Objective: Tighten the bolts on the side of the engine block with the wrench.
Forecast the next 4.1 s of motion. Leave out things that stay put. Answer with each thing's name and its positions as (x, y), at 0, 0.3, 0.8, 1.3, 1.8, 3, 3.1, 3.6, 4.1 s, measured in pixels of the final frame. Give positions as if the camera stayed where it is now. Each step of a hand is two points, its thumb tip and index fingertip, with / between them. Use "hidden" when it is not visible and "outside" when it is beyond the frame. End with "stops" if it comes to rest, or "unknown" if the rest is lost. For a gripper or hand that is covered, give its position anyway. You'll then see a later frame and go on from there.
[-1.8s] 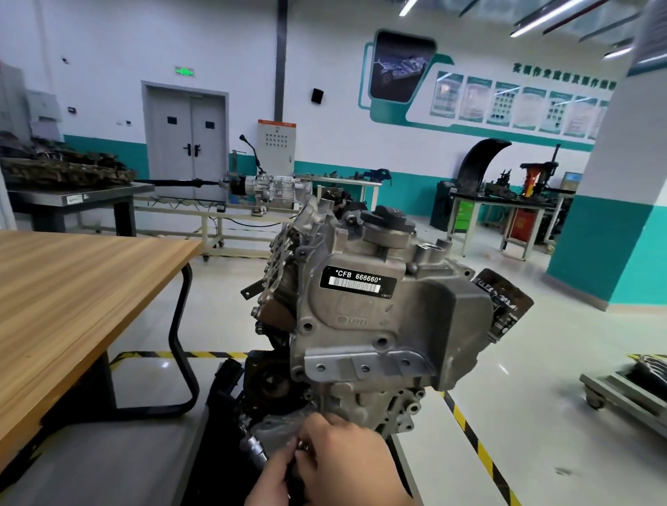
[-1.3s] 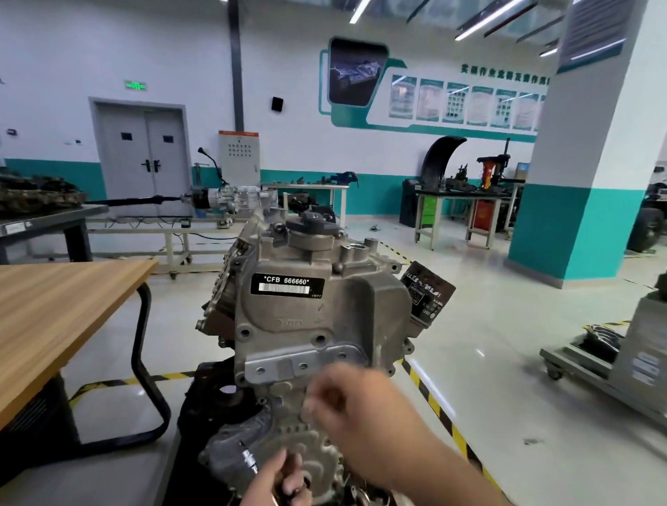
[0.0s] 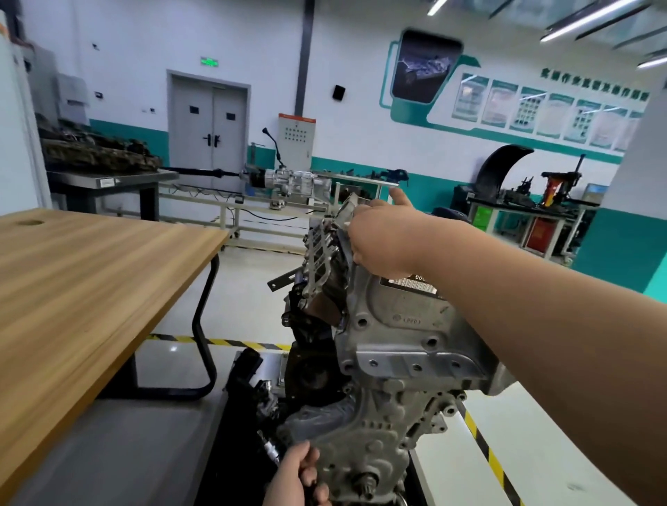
ratchet wrench with red handle and black-grip socket extension: (272, 454) (285, 457) (291, 456) (400, 414) (391, 335) (402, 308) (389, 313) (400, 310) (377, 305)
left hand: (311, 442)/(321, 464) (318, 445)/(330, 465) (327, 441)/(338, 463) (339, 293)/(370, 309) (354, 254)/(360, 277) (374, 271)/(377, 296) (382, 276)/(395, 306) (393, 281)/(406, 310) (390, 271)/(401, 300)
right hand: (361, 244)/(358, 245) (370, 244)/(357, 247) (362, 235)/(355, 234) (395, 480)/(381, 386) (386, 385)/(399, 328) (384, 299)/(406, 281) (363, 308)/(394, 273) (405, 330)/(395, 257) (369, 335)/(370, 301)

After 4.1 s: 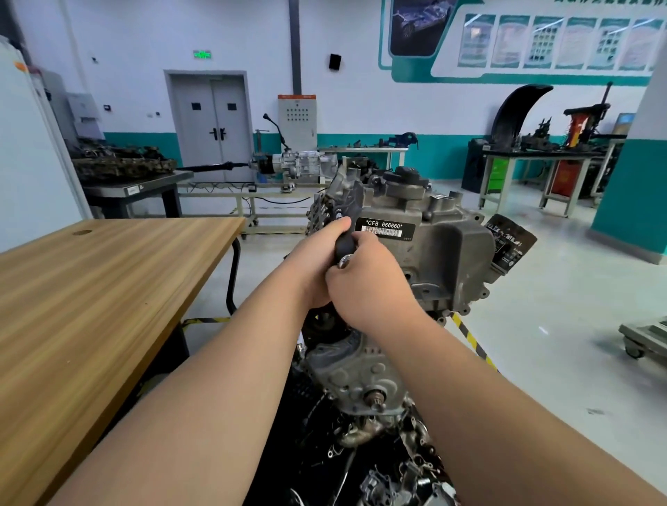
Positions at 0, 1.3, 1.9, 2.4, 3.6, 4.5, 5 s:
ratchet wrench with red handle and black-grip socket extension: (345, 246) (355, 248) (356, 238) (356, 238) (350, 244) (351, 236) (350, 236)
left hand: (355, 221)/(363, 241) (326, 217)/(342, 211) (336, 217)/(337, 207) (337, 225)/(336, 204) (339, 218)/(338, 210) (332, 229)/(339, 204) (334, 227)/(342, 207)
right hand: (337, 266)/(339, 244) (365, 265)/(356, 242) (335, 253)/(347, 236) (370, 247)/(354, 229) (343, 238)/(344, 210) (342, 239)/(368, 240) (347, 245)/(367, 237)

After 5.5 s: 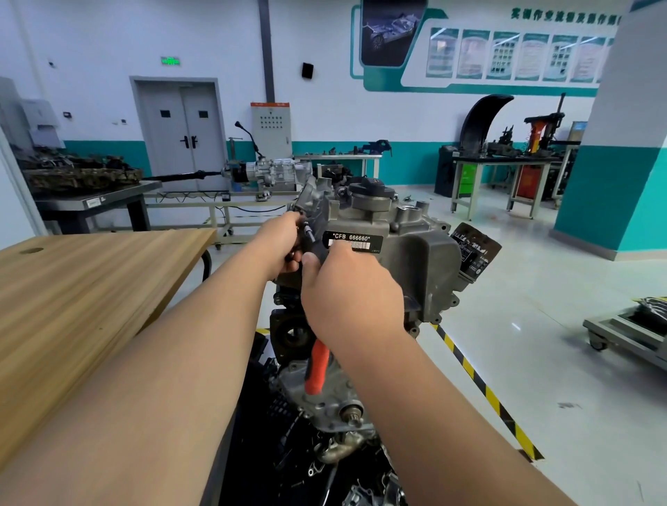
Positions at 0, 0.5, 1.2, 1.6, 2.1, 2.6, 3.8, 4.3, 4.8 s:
ratchet wrench with red handle and black-grip socket extension: (317, 250) (356, 320) (386, 410) (438, 417) (465, 415) (467, 425) (474, 438) (478, 432) (474, 432)
small metal bolt: hidden hidden (335, 401) (383, 391) (384, 374) (387, 377) (400, 381) (407, 372) (410, 372)
left hand: (300, 222)/(312, 226) (300, 221)/(301, 228) (342, 386)/(348, 382) (385, 375)/(388, 384) (382, 375)/(394, 374) (384, 366)/(396, 369) (399, 369)/(407, 378) (405, 364)/(418, 368) (408, 365)/(420, 370)
right hand: (306, 253)/(328, 267) (343, 332)/(348, 311) (388, 429)/(382, 397) (439, 435)/(432, 406) (468, 431)/(467, 409) (471, 441)/(466, 420) (473, 449)/(469, 424) (479, 446)/(477, 422) (471, 448)/(471, 424)

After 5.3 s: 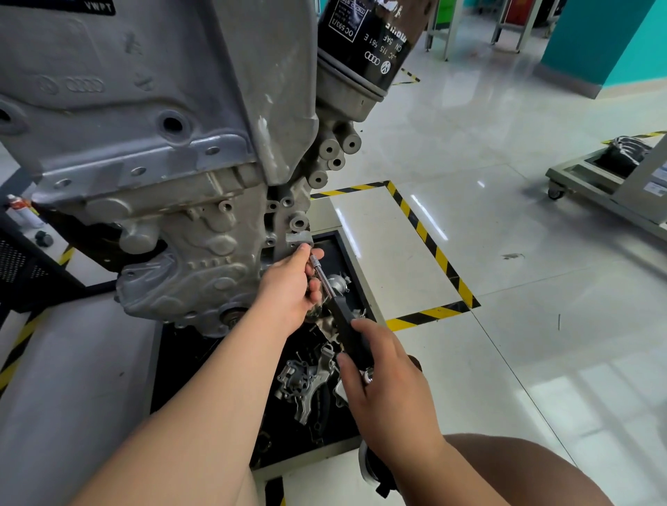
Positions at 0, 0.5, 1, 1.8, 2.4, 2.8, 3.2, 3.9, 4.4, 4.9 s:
ratchet wrench with red handle and black-grip socket extension: (350, 334) (350, 333) (340, 338) (346, 337) (344, 343) (347, 345) (333, 328) (342, 347) stops
left hand: (305, 247)/(324, 253) (345, 295)/(354, 319) (340, 300)/(342, 325) (345, 303)/(340, 333) (342, 310)/(330, 339) (345, 314)/(334, 341) (345, 305)/(348, 336) (344, 318)/(340, 344) (344, 316)/(342, 346) (346, 318)/(345, 347)
right hand: (337, 354)/(351, 322) (336, 342)/(343, 322) (319, 347)/(339, 319) (367, 340)/(348, 322) (369, 339)/(355, 318) (362, 346)/(349, 323) (337, 336)/(340, 303) (360, 335)/(334, 321) (359, 333)/(338, 315) (354, 329)/(347, 313)

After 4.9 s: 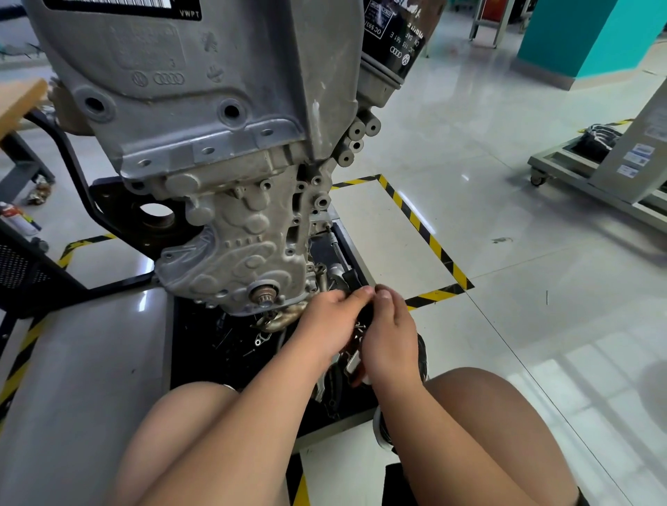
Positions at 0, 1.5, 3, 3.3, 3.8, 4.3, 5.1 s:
ratchet wrench with red handle and black-grip socket extension: (365, 311) (356, 285) (356, 286) (376, 309) (371, 313) (363, 312) (362, 313)
left hand: (369, 284)/(369, 310) (370, 290)/(376, 317) (367, 292)/(373, 315) (372, 289)/(376, 308) (369, 285)/(359, 317) (358, 283)/(351, 314) (361, 288)/(350, 308)
right hand: (378, 292)/(368, 281) (362, 296)/(363, 274) (366, 288)/(349, 289) (359, 310)/(367, 282) (359, 332)/(362, 345) (358, 336)/(369, 314) (359, 325)/(355, 329)

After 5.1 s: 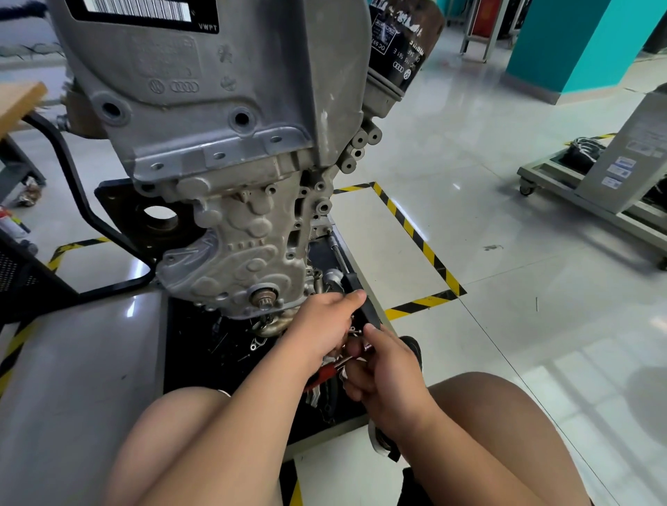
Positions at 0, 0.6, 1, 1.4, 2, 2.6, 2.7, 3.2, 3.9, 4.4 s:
left hand: (361, 291)/(351, 311) (362, 286)/(362, 316) (361, 287)/(357, 314) (365, 284)/(358, 310) (358, 283)/(360, 312) (359, 280)/(361, 306) (360, 282)/(362, 299) (364, 283)/(354, 306) (362, 289)/(355, 306) (363, 290)/(351, 311)
right hand: (359, 328)/(356, 331) (362, 330)/(364, 314) (362, 327)/(355, 332) (363, 333)/(375, 298) (358, 331)/(354, 316) (368, 320)/(353, 315) (370, 317)/(348, 322) (359, 341)/(369, 297) (359, 342)/(363, 300) (357, 330)/(358, 313)

